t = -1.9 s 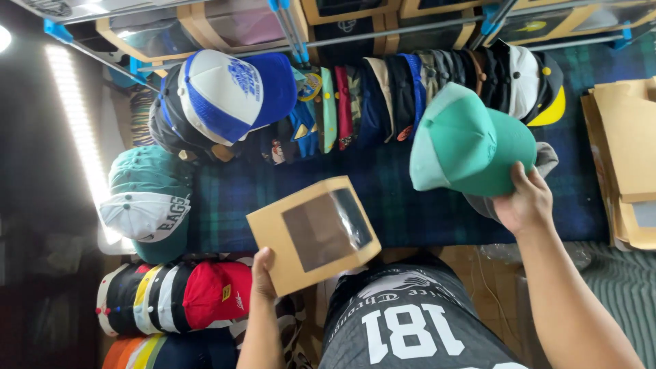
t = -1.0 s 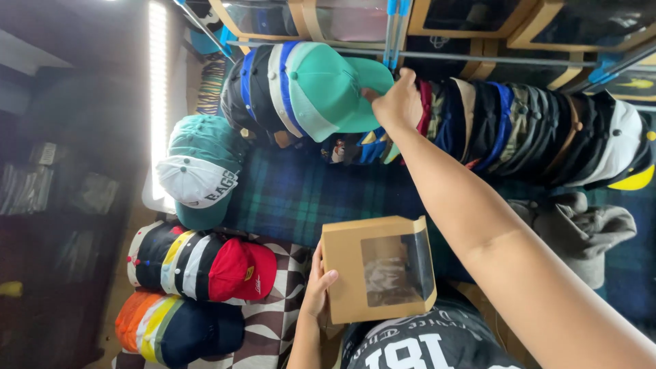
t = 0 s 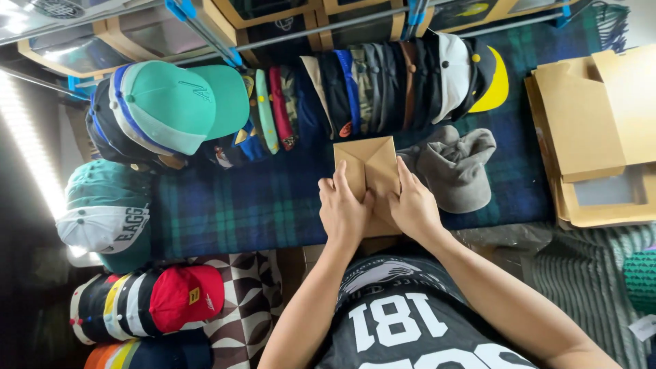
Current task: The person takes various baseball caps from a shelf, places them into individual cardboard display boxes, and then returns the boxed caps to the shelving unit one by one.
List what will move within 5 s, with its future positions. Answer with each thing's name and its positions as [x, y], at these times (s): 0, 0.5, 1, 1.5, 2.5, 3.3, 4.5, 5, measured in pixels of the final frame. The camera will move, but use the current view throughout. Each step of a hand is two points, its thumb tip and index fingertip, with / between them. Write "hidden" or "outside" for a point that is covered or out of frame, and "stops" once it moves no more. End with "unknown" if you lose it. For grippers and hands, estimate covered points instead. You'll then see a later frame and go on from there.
brown cardboard window box: [367, 182] [358, 186] [361, 184] [360, 190] [368, 187] [358, 182] [351, 125] [407, 115]
left hand: [368, 197]/[340, 164] [372, 192]/[340, 158] [364, 196]/[356, 173] [373, 207]/[338, 169] [393, 243]/[355, 219] [321, 225]/[304, 226] [310, 172]/[303, 178] [370, 157]/[366, 158]
right hand: [389, 196]/[399, 158] [378, 209]/[401, 159] [401, 204]/[405, 151] [380, 205]/[400, 150] [412, 174]/[395, 139] [431, 132]/[425, 140] [431, 155]/[432, 146] [532, 154]/[537, 144]

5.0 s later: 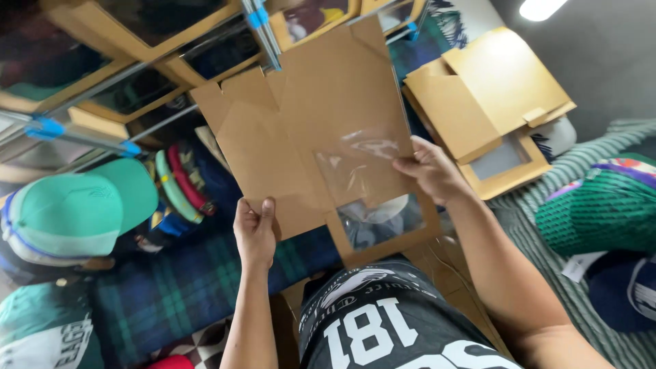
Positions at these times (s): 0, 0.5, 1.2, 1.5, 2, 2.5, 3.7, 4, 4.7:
brown cardboard window box: [318, 144] [518, 44] [478, 114] stops
gray cap: [377, 213] [377, 213] [377, 213] [369, 167] [358, 201] [303, 223] outside [5, 245] outside
left hand: [264, 202]/[261, 204] [349, 193]/[339, 180] [339, 226]/[329, 218] [345, 180]/[314, 174] [357, 197]/[350, 195] [295, 234]/[296, 224] outside outside outside
right hand: [390, 160]/[390, 151] [587, 107]/[576, 76] [432, 149]/[441, 124] [396, 172]/[413, 156] [373, 209]/[376, 182] [328, 207]/[326, 211] [216, 280]/[226, 271] [238, 282]/[250, 271] [269, 263]/[270, 253]

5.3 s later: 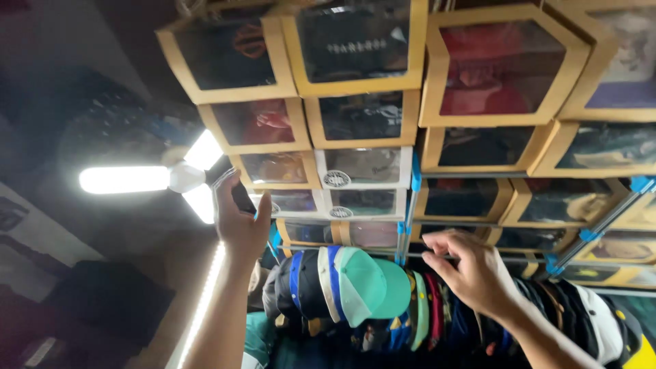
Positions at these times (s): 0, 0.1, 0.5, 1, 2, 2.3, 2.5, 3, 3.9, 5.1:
brown cardboard window box: [228, 56] [228, 56] [223, 53] [186, 54] outside outside outside outside outside outside
black cap with orange logo: [234, 53] [234, 53] [234, 53] [194, 54] outside outside outside outside outside outside
left hand: [265, 192]/[237, 174] [253, 153]/[204, 128] [190, 72]/[145, 37] [140, 79]/[112, 70] outside outside outside outside outside outside
right hand: [426, 259]/[423, 243] [389, 208]/[384, 185] [272, 68]/[256, 12] [256, 103]/[245, 19] outside outside outside outside outside outside

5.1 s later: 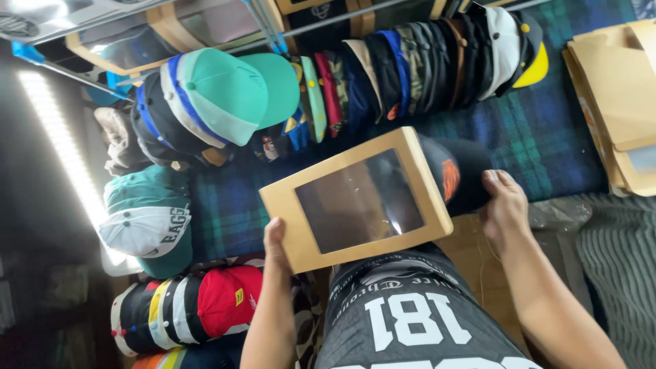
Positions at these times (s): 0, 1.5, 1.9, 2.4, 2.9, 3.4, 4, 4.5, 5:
brown cardboard window box: [356, 200] [392, 202] [402, 196] [415, 175] [456, 141] [439, 163] [436, 174] [441, 173] [524, 159]
black cap with orange logo: [451, 179] [260, 83] stops
left hand: [280, 221]/[292, 215] [366, 208]/[339, 185] [383, 204]/[361, 172] [389, 193]/[352, 165] [385, 207]/[357, 159] [384, 220]/[373, 218] [400, 205]/[372, 178] [410, 205]/[375, 173] [450, 183]/[416, 176]
right hand: [484, 174]/[482, 179] [411, 172]/[441, 145] [405, 190]/[420, 144] [399, 235]/[425, 166] [460, 173]/[477, 136] [364, 205]/[372, 165] [417, 184]/[433, 161] [458, 197]/[490, 195] [544, 192]/[550, 186]

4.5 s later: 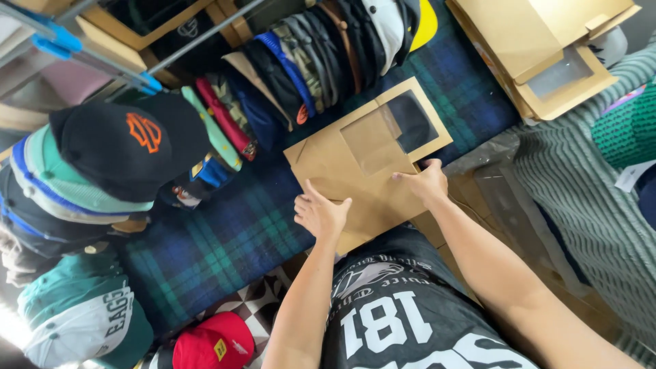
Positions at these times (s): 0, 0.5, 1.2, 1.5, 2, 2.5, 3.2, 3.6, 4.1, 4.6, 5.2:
brown cardboard window box: [367, 164] [398, 153] [533, 60] [501, 24] [492, 58] [503, 46] [512, 40] stops
left hand: [350, 202]/[305, 183] [380, 169]/[349, 170] [462, 117]/[446, 108] [437, 138]/[421, 129] [402, 179]/[389, 173] [404, 179]/[390, 173] [352, 188]/[341, 178] [52, 147]/outside unknown
right hand: [394, 178]/[423, 164] [466, 150]/[471, 141] [652, 58]/[645, 47] outside [611, 31]/[589, 33] [500, 57]/[513, 21] [420, 110]/[414, 89] outside unknown

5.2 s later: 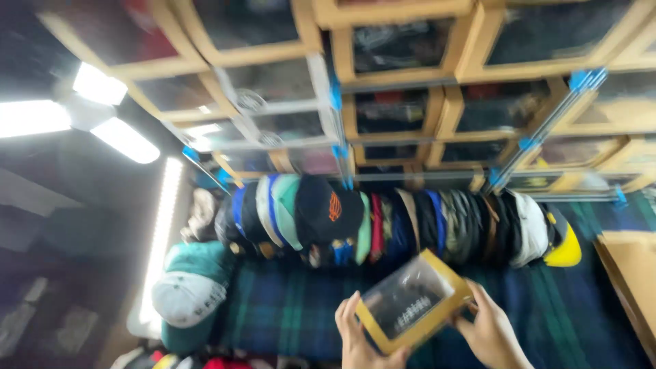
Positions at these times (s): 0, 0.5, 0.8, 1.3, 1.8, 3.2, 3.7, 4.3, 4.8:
yellow window box with stickers: [412, 302] [469, 320] [486, 324] [498, 338] outside outside [392, 346] [467, 318] [486, 316]
black cap with white crosses: [410, 305] [468, 322] [480, 326] [503, 351] outside [338, 214] [344, 217] stops
left hand: [409, 348]/[355, 295] outside/[436, 315] outside/[444, 316] [468, 352]/[464, 349] [445, 359]/[427, 336] outside [362, 367]/[340, 340] [472, 349]/[447, 302] [464, 319]/[442, 281]
right hand: [447, 317]/[463, 280] [496, 338]/[511, 297] [498, 353]/[513, 347] outside/[531, 362] [524, 359]/[536, 368] [345, 228]/[359, 207] [399, 300]/[407, 277] [483, 332]/[492, 314] [486, 327]/[516, 296]

